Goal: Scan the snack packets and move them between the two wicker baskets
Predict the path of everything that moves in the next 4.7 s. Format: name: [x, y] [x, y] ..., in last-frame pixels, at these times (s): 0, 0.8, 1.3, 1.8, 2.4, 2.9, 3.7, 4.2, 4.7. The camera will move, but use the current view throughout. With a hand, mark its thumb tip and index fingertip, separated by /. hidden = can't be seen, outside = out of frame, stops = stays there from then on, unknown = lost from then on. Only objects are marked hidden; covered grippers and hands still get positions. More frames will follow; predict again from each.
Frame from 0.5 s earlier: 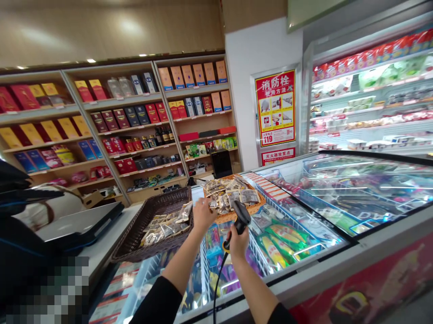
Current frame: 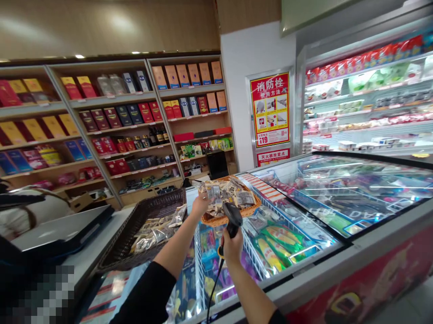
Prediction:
black handheld barcode scanner: [232, 218] [205, 228] [205, 228] [230, 222] [250, 217] [231, 221] [195, 229] [197, 229] [214, 223]
small clear snack packet: [212, 193] [189, 207] [188, 206] [179, 214] [177, 216] hidden hidden hidden hidden
small clear snack packet: hidden hidden hidden hidden [228, 196] [192, 197] [174, 209] [174, 209] [161, 221]
left hand: [213, 200]/[210, 201] [186, 214]/[185, 215] [185, 214]/[185, 215] [172, 216]/[165, 204] [228, 209]/[229, 198] [193, 203]/[193, 202] [173, 214]/[176, 209] [173, 214]/[176, 210] [162, 225]/[155, 214]
right hand: [224, 228]/[224, 227] [206, 245]/[206, 237] [205, 244]/[206, 241] [223, 230]/[227, 232] [241, 223]/[244, 227] unknown

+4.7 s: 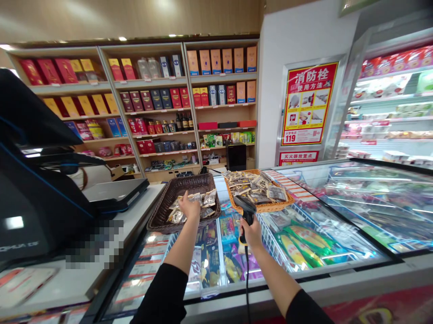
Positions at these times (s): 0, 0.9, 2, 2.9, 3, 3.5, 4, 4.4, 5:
black handheld barcode scanner: [246, 208] [293, 204] [254, 204] [233, 214] [233, 214] [233, 213] [252, 212] [266, 207] [284, 206]
small clear snack packet: hidden [270, 188] [227, 189] [212, 191] [212, 191] [211, 190] [206, 197] hidden hidden
left hand: [195, 201]/[189, 191] [274, 194]/[266, 187] [228, 190]/[227, 188] [211, 193]/[207, 192] [211, 192]/[207, 192] [210, 192]/[207, 191] [200, 199]/[198, 189] [216, 195]/[220, 186] [258, 200]/[248, 194]
right hand: [241, 218]/[243, 219] [286, 209]/[289, 212] [248, 214]/[251, 216] [235, 229]/[235, 223] [235, 229]/[235, 223] [235, 229]/[235, 222] [246, 221]/[249, 223] [259, 213]/[262, 216] [277, 212]/[281, 215]

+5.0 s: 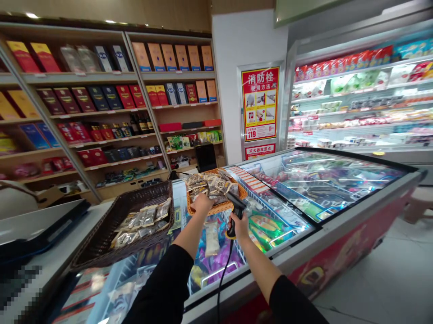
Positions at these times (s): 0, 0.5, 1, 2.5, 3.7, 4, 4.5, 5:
black handheld barcode scanner: [237, 205] [237, 205] [238, 206] [195, 224] [232, 210] [227, 212] [190, 222] [191, 222]
small clear snack packet: [200, 192] [197, 194] [203, 194] [158, 208] hidden hidden hidden hidden
small clear snack packet: hidden hidden hidden hidden [206, 200] [193, 203] [169, 201] [169, 202]
left hand: [216, 203]/[207, 198] [208, 200]/[202, 202] [198, 192]/[198, 192] [148, 206]/[146, 200] [210, 196]/[201, 198] [189, 204]/[188, 203] [169, 210]/[167, 207] unknown
right hand: [230, 212]/[235, 214] [231, 213]/[235, 215] [231, 213]/[236, 216] [198, 242]/[198, 237] [226, 218]/[230, 221] [219, 221]/[225, 222] [192, 238]/[194, 232] [191, 238]/[193, 233]

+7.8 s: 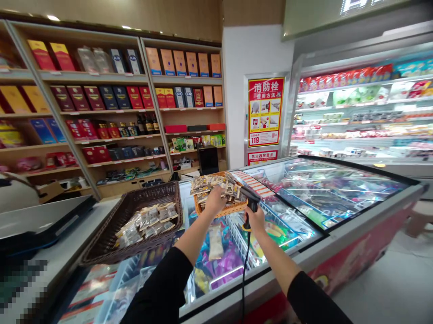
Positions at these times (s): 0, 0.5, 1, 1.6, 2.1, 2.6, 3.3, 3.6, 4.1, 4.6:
black handheld barcode scanner: [251, 199] [256, 199] [203, 212] [189, 223] [188, 223] [219, 214] [253, 202] [241, 196] [188, 219] [188, 222]
small clear snack packet: hidden [228, 185] [170, 197] [166, 205] [166, 205] [158, 213] hidden hidden hidden hidden
small clear snack packet: hidden hidden hidden hidden hidden hidden [215, 191] [209, 184] [165, 202] [170, 205]
left hand: [224, 199]/[227, 191] [225, 187]/[228, 182] [172, 196]/[171, 196] [170, 207]/[167, 205] [169, 206]/[168, 205] [160, 213]/[146, 202] [222, 191]/[217, 192] [213, 187]/[209, 189] [166, 210]/[163, 206] [169, 211]/[168, 205]
right hand: [246, 205]/[249, 208] [250, 204]/[253, 208] [201, 226]/[202, 225] [191, 239]/[192, 234] [190, 239]/[192, 235] [212, 222]/[216, 226] [248, 206]/[251, 211] [236, 203]/[239, 206] [187, 233]/[188, 228] [189, 238]/[191, 233]

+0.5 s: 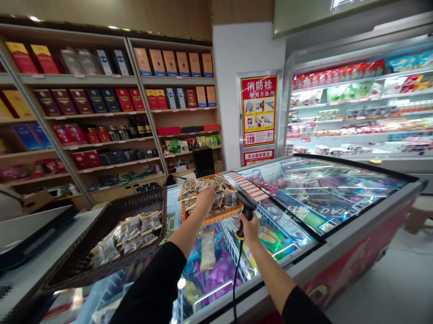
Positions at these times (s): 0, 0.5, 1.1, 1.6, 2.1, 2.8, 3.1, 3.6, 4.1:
black handheld barcode scanner: [246, 205] [187, 224] [171, 236] [170, 237] [205, 225] [243, 209] [230, 203] [169, 232] [170, 236]
small clear snack packet: [216, 191] [150, 207] [146, 217] [145, 217] [139, 226] hidden hidden hidden hidden
small clear snack packet: hidden hidden hidden hidden hidden [204, 197] [197, 190] [146, 213] [153, 215]
left hand: [214, 192]/[217, 187] [152, 207]/[153, 206] [150, 219]/[148, 216] [149, 218]/[149, 216] [140, 226]/[124, 214] [212, 196]/[206, 199] [201, 193]/[197, 196] [146, 223]/[145, 217] [150, 223]/[150, 216]
right hand: [239, 212]/[244, 216] [183, 240]/[186, 239] [172, 256]/[174, 249] [171, 256]/[174, 250] [196, 235]/[202, 238] [237, 214]/[241, 219] [224, 212]/[227, 214] [167, 250]/[169, 243] [171, 254]/[174, 247]

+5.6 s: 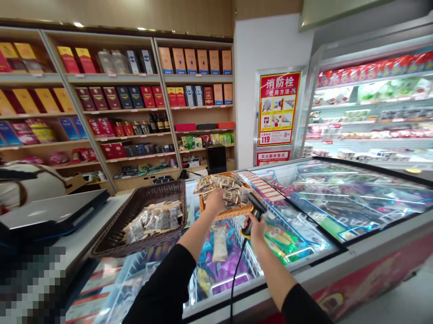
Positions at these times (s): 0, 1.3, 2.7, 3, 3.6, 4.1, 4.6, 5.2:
black handheld barcode scanner: [256, 207] [201, 222] [217, 219] [239, 209] [263, 207] [241, 210] [203, 221] [206, 221]
small clear snack packet: [223, 195] [176, 203] [167, 211] hidden hidden hidden hidden hidden
small clear snack packet: hidden hidden hidden hidden [242, 191] [204, 192] [183, 202] [183, 202]
left hand: [221, 201]/[228, 194] [176, 205]/[177, 207] [165, 212]/[164, 200] [176, 204]/[180, 194] [246, 196]/[241, 192] [203, 195]/[200, 198] [184, 206]/[181, 209] [181, 206]/[182, 206]
right hand: [249, 210]/[253, 214] [200, 237]/[202, 233] [211, 231]/[216, 233] [231, 218]/[236, 221] [256, 211]/[261, 215] [236, 219]/[240, 221] [205, 239]/[205, 234] [206, 239]/[207, 235]

